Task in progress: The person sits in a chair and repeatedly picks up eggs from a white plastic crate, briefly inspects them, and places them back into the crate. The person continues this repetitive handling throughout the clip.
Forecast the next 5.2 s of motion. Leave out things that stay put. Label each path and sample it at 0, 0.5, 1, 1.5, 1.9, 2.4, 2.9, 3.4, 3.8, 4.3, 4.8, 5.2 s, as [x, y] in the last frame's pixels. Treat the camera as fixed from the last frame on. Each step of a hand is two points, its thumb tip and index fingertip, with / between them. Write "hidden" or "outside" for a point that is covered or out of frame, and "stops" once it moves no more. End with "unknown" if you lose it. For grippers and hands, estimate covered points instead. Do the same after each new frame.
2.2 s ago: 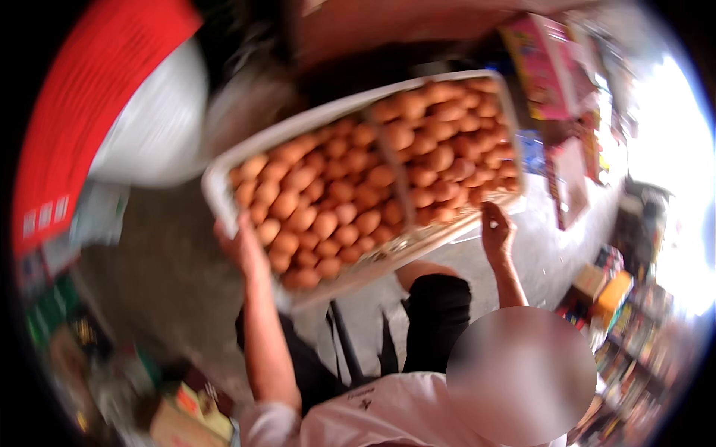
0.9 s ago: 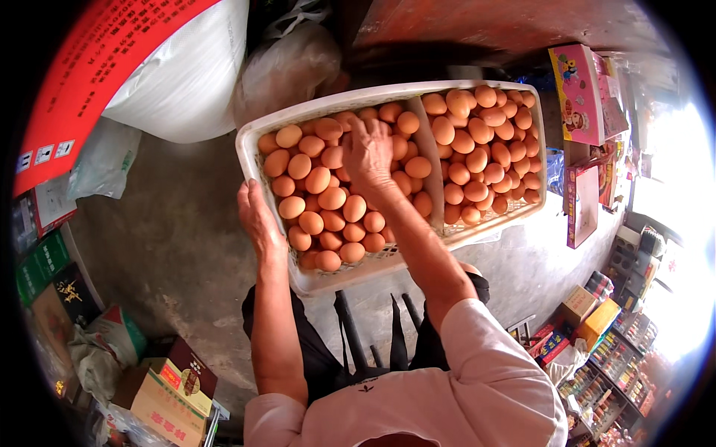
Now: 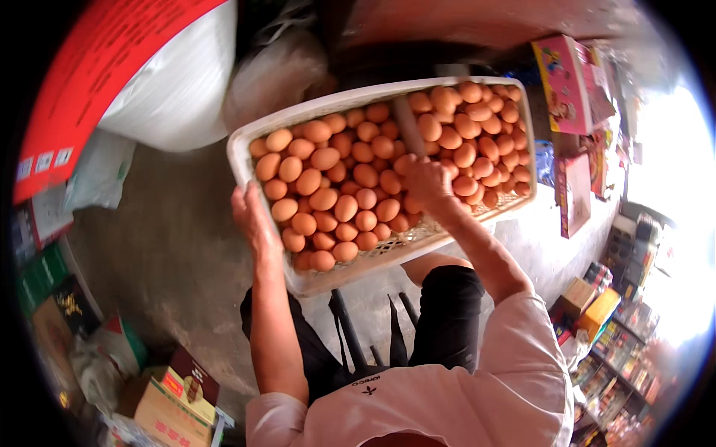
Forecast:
brown egg: [322, 260] [322, 260] [322, 260] [322, 260] [322, 260] [322, 260] [322, 260] [312, 255] [363, 219] [326, 250] [316, 242] [315, 244]
right hand: [413, 180]/[415, 166] [409, 187]/[414, 170] [502, 198]/[510, 186] [509, 168]/[510, 168] [538, 188]/[533, 187] [390, 235]/[389, 230] [337, 241]/[334, 234] [313, 264]/[310, 256] [348, 224]/[340, 227] [337, 259]/[339, 257] [324, 256]/[327, 254] [331, 262]/[332, 262]

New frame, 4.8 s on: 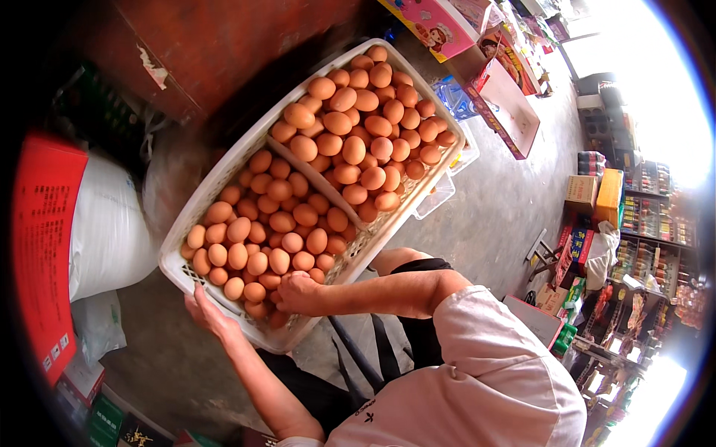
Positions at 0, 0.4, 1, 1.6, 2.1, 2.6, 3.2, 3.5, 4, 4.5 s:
left hand: [196, 284]/[190, 280] [197, 285]/[190, 280] [197, 283]/[190, 280] [197, 283]/[191, 279] [196, 284]/[191, 280] [201, 280]/[191, 279] [320, 384]/[299, 380] [319, 391]/[296, 384] [330, 403]/[304, 394] [308, 389]/[286, 378]
right hand: [293, 305]/[296, 302] [302, 308]/[303, 307] [438, 153]/[441, 141] [453, 144]/[452, 143] [413, 136]/[417, 140] [433, 222]/[429, 221] [399, 334]/[395, 309] [403, 345]/[396, 325] [400, 344]/[395, 329] [404, 346]/[400, 332]

